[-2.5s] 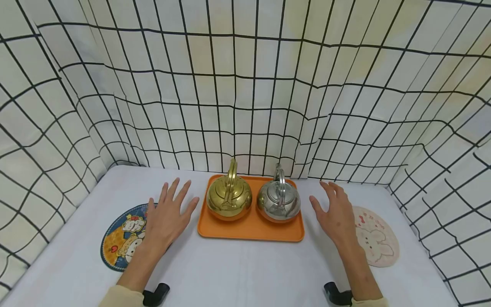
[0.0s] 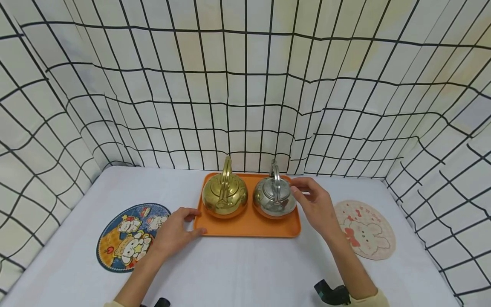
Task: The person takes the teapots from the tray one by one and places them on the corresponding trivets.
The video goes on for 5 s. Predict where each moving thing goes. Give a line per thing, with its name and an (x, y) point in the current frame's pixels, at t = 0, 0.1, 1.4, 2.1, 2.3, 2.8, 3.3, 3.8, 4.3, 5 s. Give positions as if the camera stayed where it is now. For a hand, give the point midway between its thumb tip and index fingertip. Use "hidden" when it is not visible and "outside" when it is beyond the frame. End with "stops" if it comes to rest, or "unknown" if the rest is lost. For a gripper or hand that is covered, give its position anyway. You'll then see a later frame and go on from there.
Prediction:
silver teapot: (275, 196) (275, 196) (275, 196) (274, 196) (274, 196) (275, 196) (280, 194) (286, 192) (291, 193) (301, 197)
right hand: (281, 185) (280, 185) (268, 186) (268, 187) (267, 188) (272, 186) (279, 184) (285, 183) (291, 185) (299, 187)

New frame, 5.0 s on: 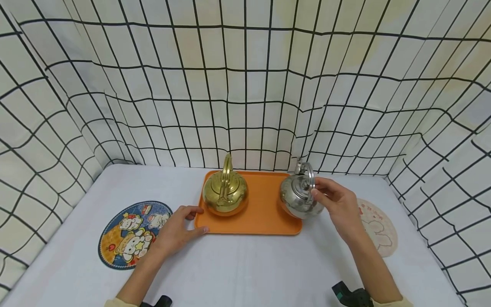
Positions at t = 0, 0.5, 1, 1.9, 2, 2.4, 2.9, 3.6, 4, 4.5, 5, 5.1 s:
silver teapot: (302, 194) (308, 197) (317, 199) (336, 208) (339, 209) (348, 212) (361, 217) (369, 219) stops
right hand: (300, 185) (307, 187) (317, 189) (339, 197) (343, 199) (353, 202) (368, 205) (378, 207) (380, 209) stops

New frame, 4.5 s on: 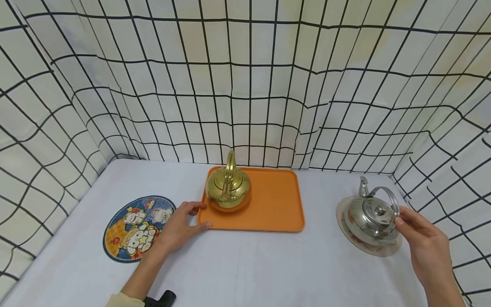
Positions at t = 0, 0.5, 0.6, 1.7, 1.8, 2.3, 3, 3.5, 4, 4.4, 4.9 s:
right hand: (383, 210) (386, 211) (386, 211) (393, 201) (387, 200) (337, 196) (304, 197) (300, 197) (294, 198) (293, 202) (288, 204)

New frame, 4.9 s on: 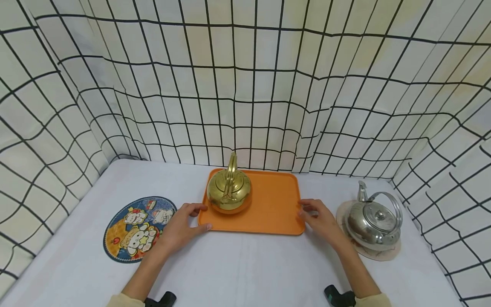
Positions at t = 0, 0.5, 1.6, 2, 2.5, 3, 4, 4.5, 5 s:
left hand: (201, 216) (201, 216) (194, 192) (200, 186) (208, 185) (215, 185) (219, 181) stops

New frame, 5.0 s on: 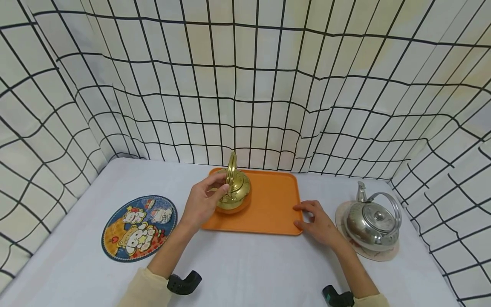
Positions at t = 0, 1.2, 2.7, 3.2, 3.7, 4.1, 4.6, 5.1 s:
gold teapot: (229, 188) (217, 189) (198, 190) (193, 191) (186, 191) (180, 194) (176, 196) (166, 200)
left hand: (221, 180) (207, 175) (184, 170) (177, 169) (168, 170) (163, 170) (158, 172) (147, 174)

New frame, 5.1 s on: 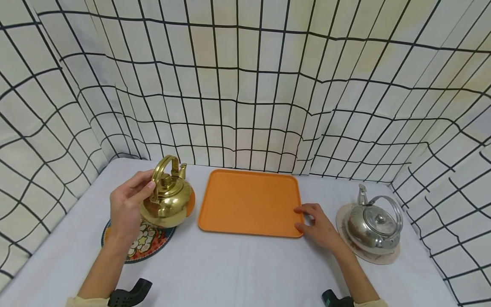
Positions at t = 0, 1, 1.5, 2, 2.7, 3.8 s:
gold teapot: (167, 200) (149, 208) (146, 212) (141, 215) (138, 221) (136, 224)
left hand: (149, 175) (130, 181) (122, 185) (115, 189) (101, 202) (99, 199)

